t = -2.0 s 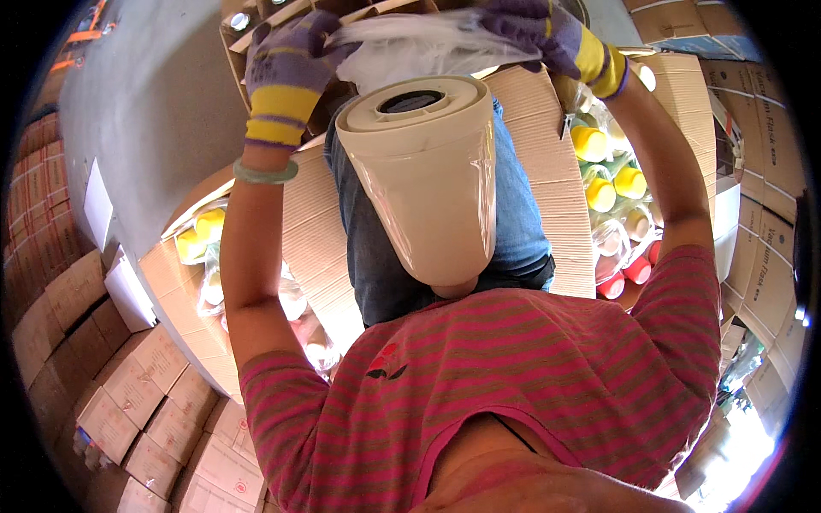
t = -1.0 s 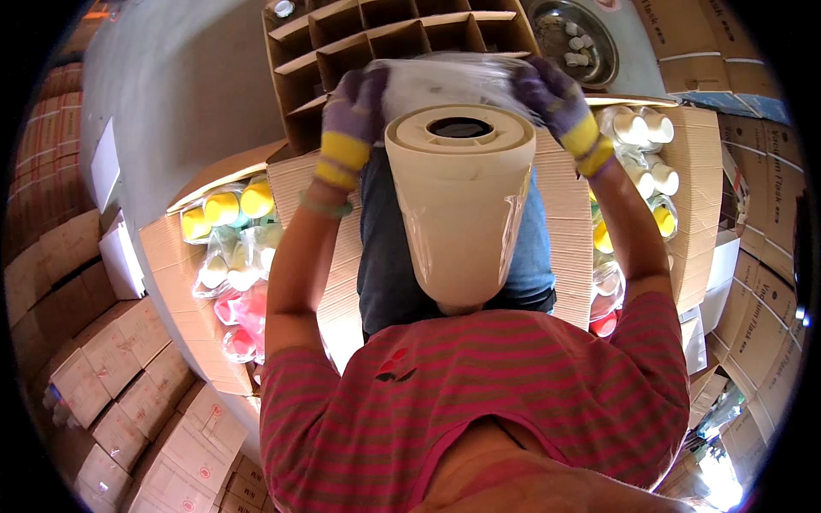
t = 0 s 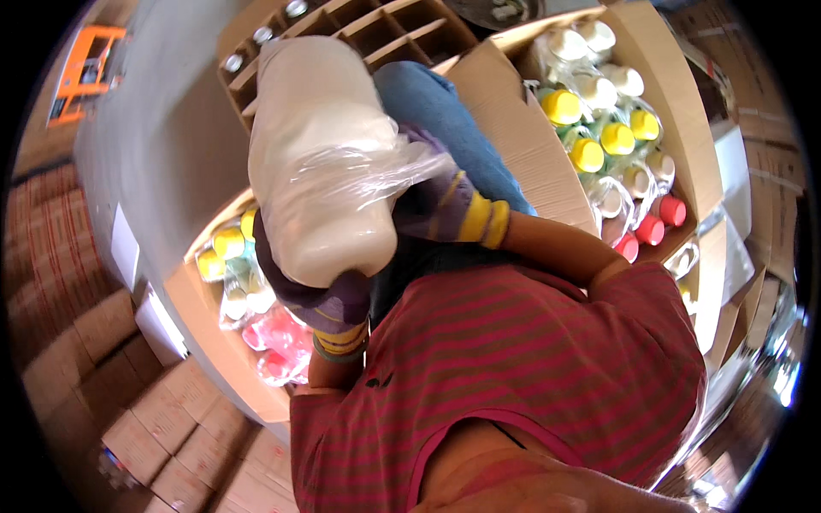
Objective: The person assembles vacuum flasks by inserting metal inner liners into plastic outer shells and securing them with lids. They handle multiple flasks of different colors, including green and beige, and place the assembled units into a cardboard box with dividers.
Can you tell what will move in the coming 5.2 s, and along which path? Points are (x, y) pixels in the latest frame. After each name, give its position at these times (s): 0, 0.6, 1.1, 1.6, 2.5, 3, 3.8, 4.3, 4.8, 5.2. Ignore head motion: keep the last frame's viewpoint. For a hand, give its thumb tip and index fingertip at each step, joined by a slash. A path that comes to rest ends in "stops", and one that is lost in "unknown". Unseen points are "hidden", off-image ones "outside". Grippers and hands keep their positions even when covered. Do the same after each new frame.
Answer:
beige vacuum flask: (321, 167) (594, 39) (535, 57) (527, 63) stops
clear plastic bag: (336, 167) (594, 38) (537, 56) (528, 64) stops
beige flask shell: (589, 44) (589, 44) (589, 44) (589, 44) (589, 44) (589, 44) (589, 44) (589, 44) (589, 44) (569, 38)
small beige cup lid: (597, 36) (597, 36) (597, 36) (597, 36) (597, 36) (597, 36) (597, 36) (597, 36) (597, 36) (580, 28)
left hand: (374, 258)/(279, 206) (592, 11)/outside (528, 53)/(514, 27) (521, 52)/(513, 52) (500, 1)/(498, 1) (501, 4)/(498, 3) (500, 0)/(497, 2) outside outside outside
right hand: (391, 207)/(385, 159) (562, 72)/(574, 75) (523, 87)/(536, 94) (536, 87)/(537, 89) (559, 165)/(571, 177) (569, 159)/(576, 182) (569, 168)/(575, 196) (493, 200)/(479, 186) (520, 171)/(480, 168) (558, 66)/(556, 66)

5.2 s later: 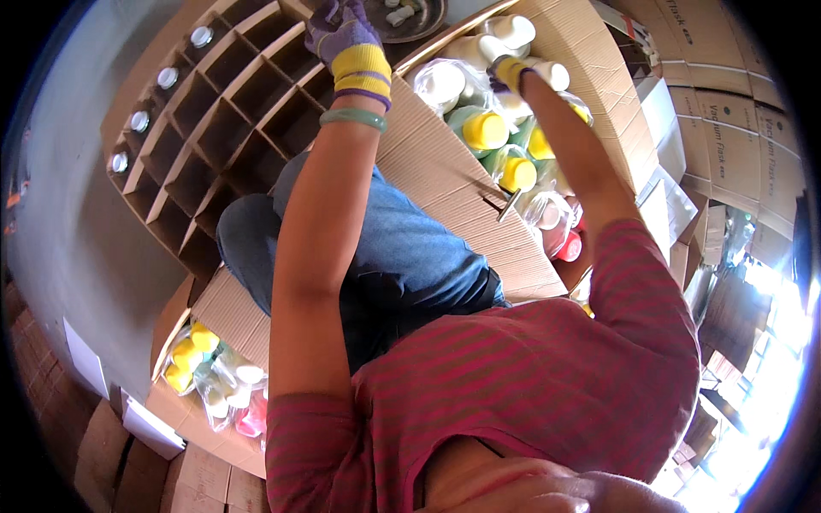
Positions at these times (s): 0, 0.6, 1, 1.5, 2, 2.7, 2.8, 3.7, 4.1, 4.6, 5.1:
beige flask shell: (500, 41) (516, 57) (546, 72) (550, 80) (556, 25) (301, 125) (288, 160) (298, 213) (297, 221) (288, 240) (300, 303)
round beige base cap with black center: hidden hidden hidden hidden hidden (201, 94) (190, 118) (241, 140) (234, 150) (223, 180) (251, 220)
small beige cup lid: (514, 31) (543, 45) (611, 70) (613, 87) (646, 60) (409, 192) (399, 247) (342, 330) (345, 331) (356, 337) hidden
left hand: (342, 4)/(319, 4) (387, 2)/outside (425, 12)/(420, 13) (408, 30)/(402, 28) (414, 20)/(430, 28) (211, 102)/(223, 69) (187, 147)/(192, 119) (201, 156)/(214, 144) (181, 172)/(197, 169) (191, 192)/(209, 187) (216, 246)/(230, 224)
right hand: (489, 78)/(487, 77) (496, 77)/(513, 90) (575, 101)/(578, 101) (583, 91)/(590, 84) (595, 94)/(592, 81) (369, 220)/(359, 186) (350, 245)/(334, 215) (351, 262)/(334, 223) (347, 257)/(332, 218) (341, 184)/(328, 128) (245, 300)/(228, 275)

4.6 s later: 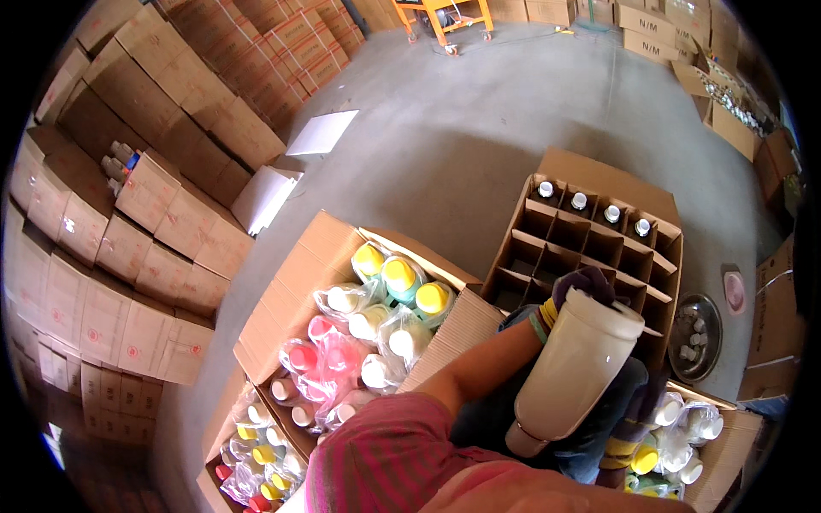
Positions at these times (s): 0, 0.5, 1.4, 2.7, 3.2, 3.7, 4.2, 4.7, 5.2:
beige flask shell: (575, 367) (569, 391) (578, 397) (577, 406) (573, 405) (611, 308) stops
round beige base cap with black center: (605, 310) (606, 343) (593, 362) (597, 370) (593, 372) (631, 261) (612, 256) (619, 266) (622, 272)
left hand: (589, 287)/(593, 300) (567, 319)/(584, 325) (568, 343)/(589, 319) (549, 337)/(578, 339) (554, 346)/(577, 335) (607, 292)/(613, 259) (604, 278)/(599, 256) (613, 297)/(615, 259) (611, 302)/(616, 261)
right hand: (632, 383)/(649, 359) (579, 360)/(591, 344) (637, 380)/(639, 350) (639, 398)/(624, 368) (635, 403)/(621, 366) (653, 281)/(676, 253) (615, 292)/(641, 259) (622, 284)/(643, 266) (613, 295)/(633, 275)

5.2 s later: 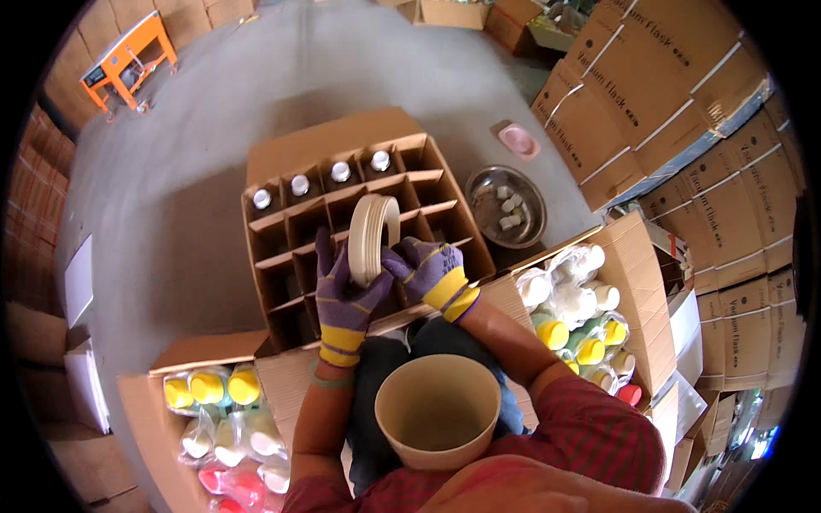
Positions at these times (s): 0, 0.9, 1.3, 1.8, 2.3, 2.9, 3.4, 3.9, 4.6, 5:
round beige base cap with black center: (373, 240) (390, 228) (384, 235) stops
left hand: (384, 280)/(356, 238) (329, 274)/(299, 255) (319, 287)/(293, 267) stops
right hand: (383, 265)/(390, 229) (384, 240)/(394, 210) (377, 246)/(389, 217) (370, 244)/(384, 220) stops

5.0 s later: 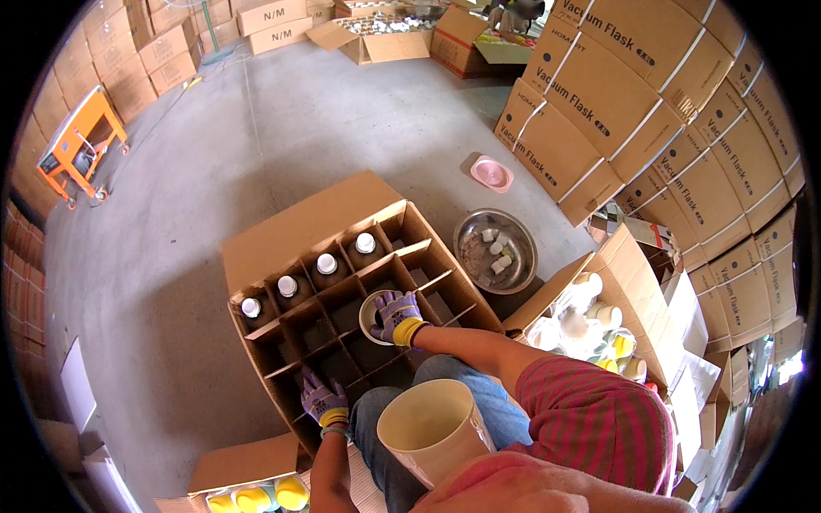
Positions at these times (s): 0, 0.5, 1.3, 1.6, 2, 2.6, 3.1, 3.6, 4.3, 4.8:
beige flask shell: (435, 432) (435, 432) (435, 432) (435, 432) (435, 432) (435, 432) (435, 432) (502, 508) (519, 510) outside
round beige base cap with black center: (384, 317) (384, 317) (386, 316) (386, 316) (387, 316) (386, 316) hidden hidden (397, 334) (397, 334)
shiny silver inner liner: (253, 310) (253, 310) (253, 310) (253, 310) (253, 306) (236, 306) (476, 366) (491, 458) (522, 501) outside
left hand: (333, 381)/(306, 368) (332, 380)/(304, 368) (336, 382)/(306, 369) (310, 363)/(299, 357) (269, 310)/(246, 292) (227, 307)/(199, 303) (449, 459)/(418, 445) (438, 501)/(395, 454) outside/(437, 472) outside/(497, 500)
right hand: (375, 329)/(382, 300) (373, 330)/(382, 299) (375, 329)/(384, 297) (381, 325)/(387, 291) (377, 327)/(383, 294) (369, 320)/(378, 292) (552, 316)/(454, 310) (531, 455)/(480, 397) (532, 496)/(505, 469) (571, 508)/(522, 510)

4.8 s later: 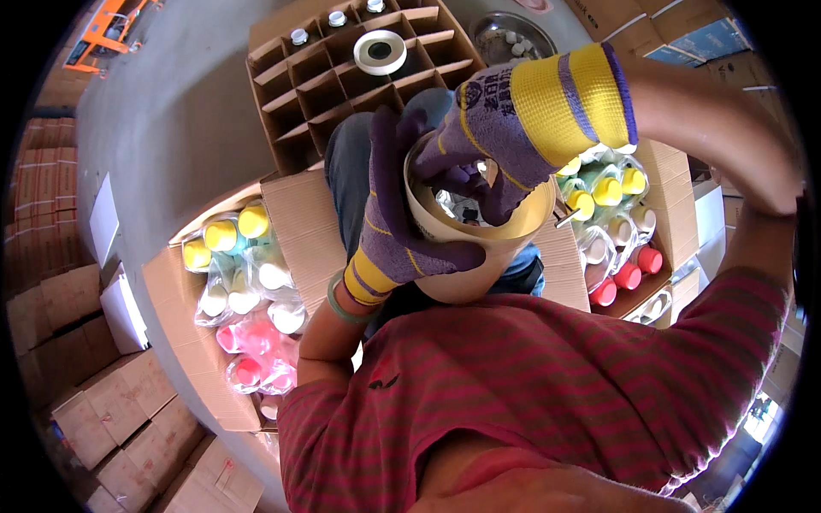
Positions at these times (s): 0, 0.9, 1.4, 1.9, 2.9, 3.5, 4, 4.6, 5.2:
beige flask shell: (472, 237) (474, 249) (461, 202) (515, 171) (512, 176) (489, 173) (443, 211) (426, 247) (419, 233)
shiny silver inner liner: (464, 195) (476, 215) (470, 146) hidden hidden (396, 213) (364, 243) (358, 309) (321, 271)
small beige cup lid: hidden hidden hidden (439, 219) (438, 255) (441, 280) hidden hidden hidden
left hand: (476, 278)/(383, 112) (478, 292)/(392, 143) (427, 264)/(371, 183) (453, 263)/(399, 197) (427, 269)/(392, 220) (434, 251)/(367, 185) (404, 295)/(322, 234) (416, 345)/(336, 237) (345, 375)/(289, 179)
right hand: (499, 210)/(430, 181) (517, 239)/(454, 179) (511, 219)/(462, 160) (594, 161)/(584, 146) (581, 172)/(565, 160) (586, 168)/(554, 149) (502, 191)/(470, 181) unknown

